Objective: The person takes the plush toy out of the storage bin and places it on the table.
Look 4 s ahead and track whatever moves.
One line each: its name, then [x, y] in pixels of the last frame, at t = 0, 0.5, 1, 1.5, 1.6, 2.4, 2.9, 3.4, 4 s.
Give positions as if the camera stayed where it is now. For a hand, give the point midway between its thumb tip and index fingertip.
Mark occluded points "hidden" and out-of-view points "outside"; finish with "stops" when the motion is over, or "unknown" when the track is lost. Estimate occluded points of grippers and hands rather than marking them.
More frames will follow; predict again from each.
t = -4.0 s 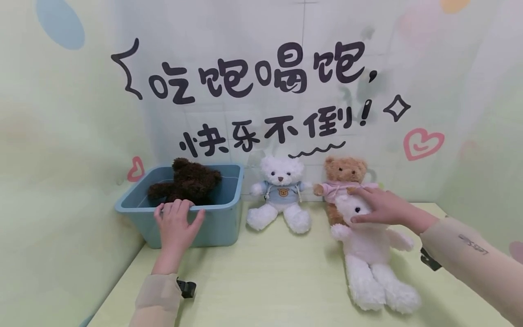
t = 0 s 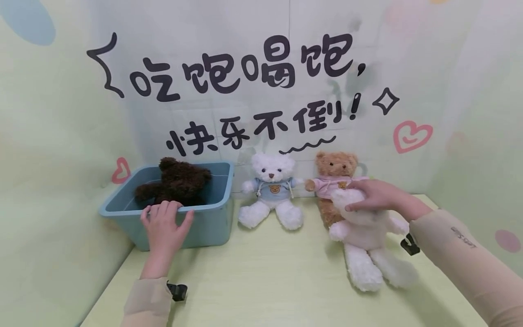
left hand: [181, 210] [180, 210] [180, 211] [180, 211] [180, 210] [178, 217] [179, 217] [176, 223] [164, 242]
right hand: [340, 198] [341, 199] [337, 194] [334, 184] [330, 179] [277, 164] [271, 166] [259, 168] [241, 171]

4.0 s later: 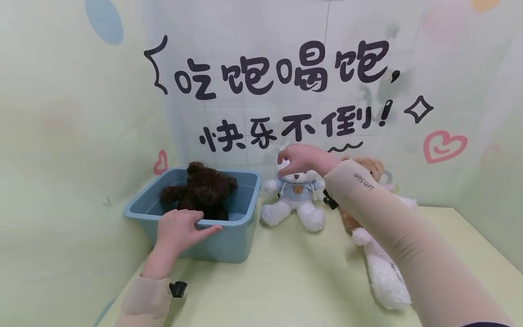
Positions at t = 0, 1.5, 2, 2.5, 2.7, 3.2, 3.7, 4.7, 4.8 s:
dark brown teddy bear: [202, 195] [199, 196] [199, 196] [200, 198] [200, 196] [201, 189] [197, 181] [209, 184] [209, 183]
right hand: [271, 170] [185, 164] [185, 170] [183, 187] [186, 188] [183, 174] [184, 157] [203, 160] [202, 160]

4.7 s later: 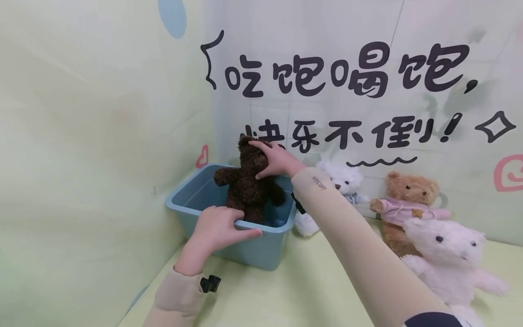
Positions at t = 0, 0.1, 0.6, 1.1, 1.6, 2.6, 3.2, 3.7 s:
dark brown teddy bear: [249, 183] [249, 183] [252, 168] [277, 140] [309, 135] [357, 181] [354, 228] [344, 259]
right hand: [245, 159] [245, 158] [246, 136] [274, 107] [309, 98] [352, 146] [340, 190] [329, 215]

